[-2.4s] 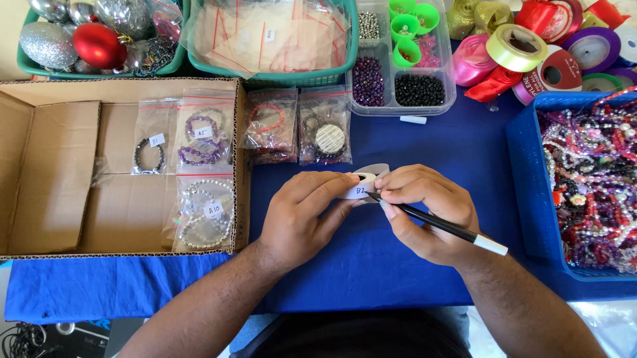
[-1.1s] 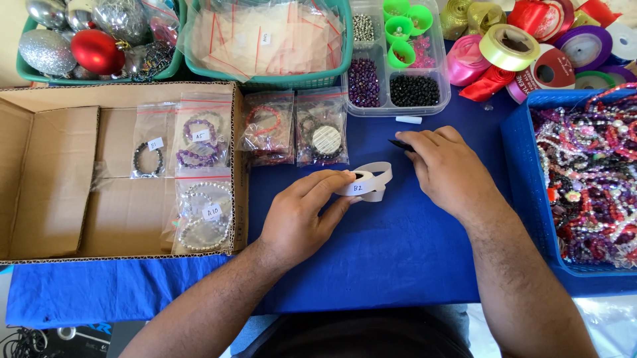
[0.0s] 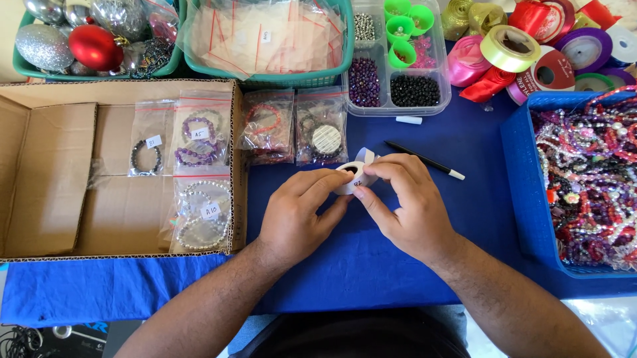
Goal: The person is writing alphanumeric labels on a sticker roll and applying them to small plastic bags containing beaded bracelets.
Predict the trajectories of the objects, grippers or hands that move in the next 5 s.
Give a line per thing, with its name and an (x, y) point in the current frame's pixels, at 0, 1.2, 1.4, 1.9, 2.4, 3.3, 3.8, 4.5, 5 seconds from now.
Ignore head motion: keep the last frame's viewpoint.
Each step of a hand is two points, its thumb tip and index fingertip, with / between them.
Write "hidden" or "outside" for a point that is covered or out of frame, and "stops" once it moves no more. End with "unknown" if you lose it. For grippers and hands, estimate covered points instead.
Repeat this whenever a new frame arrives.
white sticker roll: (351, 177) (355, 178) (355, 178) (355, 191) (350, 200) stops
small bag with black bead bracelet: (321, 129) (321, 129) (321, 129) (321, 129) (321, 129) (321, 129) (321, 129) (336, 119) (344, 157)
white sticker label marked B2: (357, 183) (360, 184) (359, 182) (385, 165) (345, 144) (321, 134) (323, 136) (337, 128) (342, 170)
left hand: (349, 199)/(347, 177) (350, 197)/(348, 176) (348, 197)/(349, 174) (348, 217)/(353, 199) (331, 191)/(325, 154) (326, 194)/(328, 154) (332, 196)/(326, 159) (347, 197)/(329, 170) (340, 181)/(342, 169)
right hand: (359, 191)/(369, 172) (366, 185)/(374, 180) (365, 185)/(372, 178) (396, 167)/(400, 163) (354, 140)/(360, 143) (321, 134)/(355, 128) (329, 127)/(346, 129) (347, 121)/(355, 125) (359, 169)/(369, 169)

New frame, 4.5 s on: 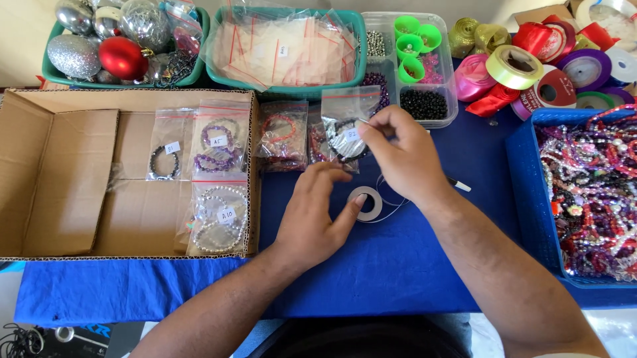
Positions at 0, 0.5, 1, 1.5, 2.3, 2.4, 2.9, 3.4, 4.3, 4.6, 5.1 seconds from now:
black marker pen with white end: (454, 183) (454, 183) (454, 183) (454, 183) (454, 183) (454, 183) (454, 183) (454, 183) (426, 165) (435, 152) (478, 193)
small bag with black bead bracelet: (350, 127) (359, 164) (182, 134) (182, 140) stops
white sticker label marked B2: (351, 135) (356, 175) (183, 132) (181, 135) stops
left hand: (361, 202)/(345, 175) (355, 185)/(356, 174) (180, 139)/(189, 127) (181, 140)/(184, 151) (280, 168)/(267, 149) (341, 208)/(334, 185) (360, 221)/(362, 202) (375, 233)/(370, 200) (367, 210)/(370, 181) (372, 212)/(374, 184) (370, 210)/(368, 186)
right hand: (362, 129)/(369, 133) (374, 174)/(383, 176) (381, 181)/(379, 179) (376, 188)/(376, 184) (409, 162)/(413, 153) (411, 169)/(413, 158) (378, 222)/(373, 206) (385, 213)/(385, 191) (413, 172)/(425, 154) (428, 158)/(438, 147) (459, 191)/(433, 201)

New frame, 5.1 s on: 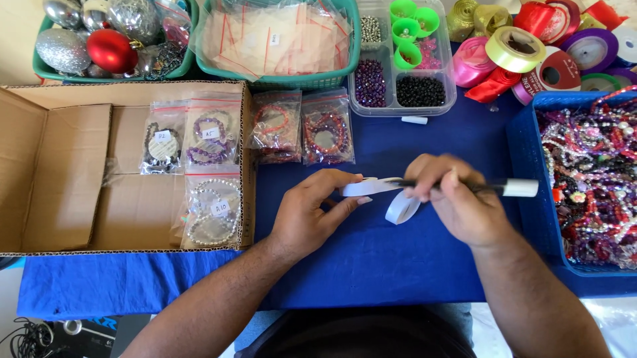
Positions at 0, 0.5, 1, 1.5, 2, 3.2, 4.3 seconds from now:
black marker pen with white end: (463, 186) (428, 227) (428, 222) (427, 223) (428, 223) (434, 217) (458, 178)
right hand: (450, 182)/(425, 193) (388, 212)/(390, 199) (386, 206)/(390, 199) (384, 208)/(388, 202) (384, 205)/(391, 199) (391, 202)/(394, 195) (428, 159)/(439, 138)

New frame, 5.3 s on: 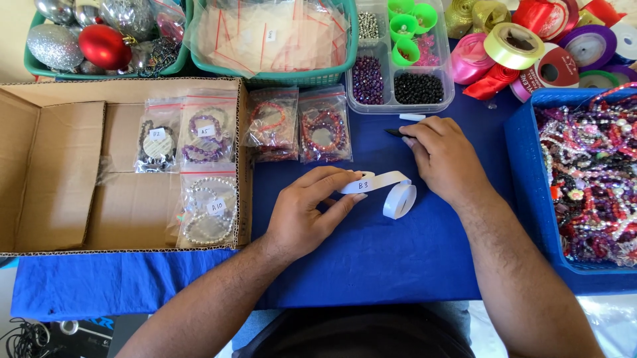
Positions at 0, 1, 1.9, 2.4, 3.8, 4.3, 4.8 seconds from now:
black marker pen with white end: (402, 135) (427, 143) stops
white sticker label marked B3: (363, 185) (364, 182) (365, 179) (367, 179) (364, 177) (386, 162) (375, 174)
left hand: (358, 200)/(361, 174) (354, 199)/(355, 176) (353, 199)/(353, 177) (353, 199)/(352, 177) (353, 195)/(351, 178) (350, 193)/(347, 173) (357, 200)/(358, 183)
right hand: (409, 145)/(403, 131) (362, 191)/(379, 173) (367, 185)/(374, 167) (365, 189)/(375, 167) (363, 187)/(375, 180) (384, 176)/(401, 162) (377, 184)/(380, 168)

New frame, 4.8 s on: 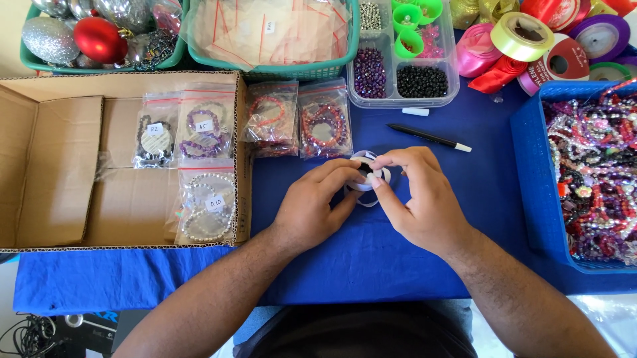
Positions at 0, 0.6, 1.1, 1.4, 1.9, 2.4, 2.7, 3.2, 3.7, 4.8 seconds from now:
small bag with red and purple bracelets: (324, 121) (324, 121) (331, 127) (362, 157) (369, 166) (355, 171) (359, 170) (360, 172) (355, 178) (154, 131)
white sticker label marked B3: (375, 170) (373, 151) (378, 143) (395, 130) (407, 139) (374, 179) (361, 182) (360, 180) (360, 181) (155, 131)
left hand: (357, 197)/(358, 179) (328, 172)/(320, 138) (331, 160)/(328, 153) (339, 178)/(340, 167) (344, 186)/(322, 146) (341, 177)/(345, 160) (341, 181)/(347, 157) (349, 187)/(354, 163) (347, 182)/(347, 158) (152, 133)/(136, 119)
right hand: (377, 180)/(380, 163) (378, 176)/(384, 154) (380, 172)/(389, 148) (389, 171)/(407, 137) (388, 175)/(419, 144) (378, 193)/(389, 179) (367, 189)/(377, 184) (366, 184)/(382, 162) (373, 183)/(393, 140) (395, 176)/(408, 148)

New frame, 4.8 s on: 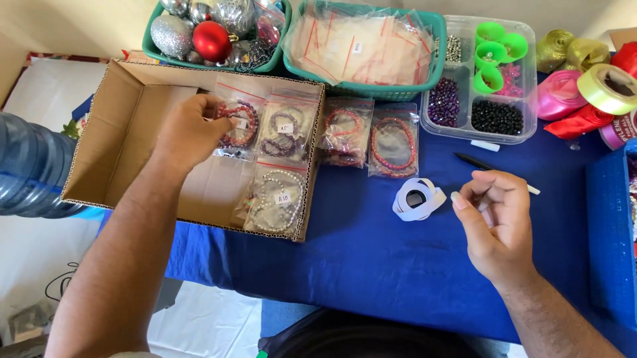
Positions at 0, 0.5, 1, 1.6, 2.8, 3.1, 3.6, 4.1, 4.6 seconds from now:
white sticker roll: (415, 200) (415, 200) (415, 200) (415, 200) (419, 203) (420, 217) (422, 218) (420, 226) (427, 222)
left hand: (234, 124)/(221, 109) (255, 144)/(248, 112) (254, 145)/(254, 98) (252, 140)/(232, 100) (412, 229)/(419, 204) (419, 238)/(420, 211) (421, 238)/(417, 216) (424, 231)/(421, 216) (428, 254)/(433, 200)
right hand: (458, 204)/(478, 178) (454, 206)/(477, 181) (453, 207)/(475, 183) (450, 207)/(469, 186) (426, 218)/(429, 201) (439, 218)/(444, 214) (453, 214)/(453, 210) (430, 237)/(429, 206) (444, 232)/(446, 208)

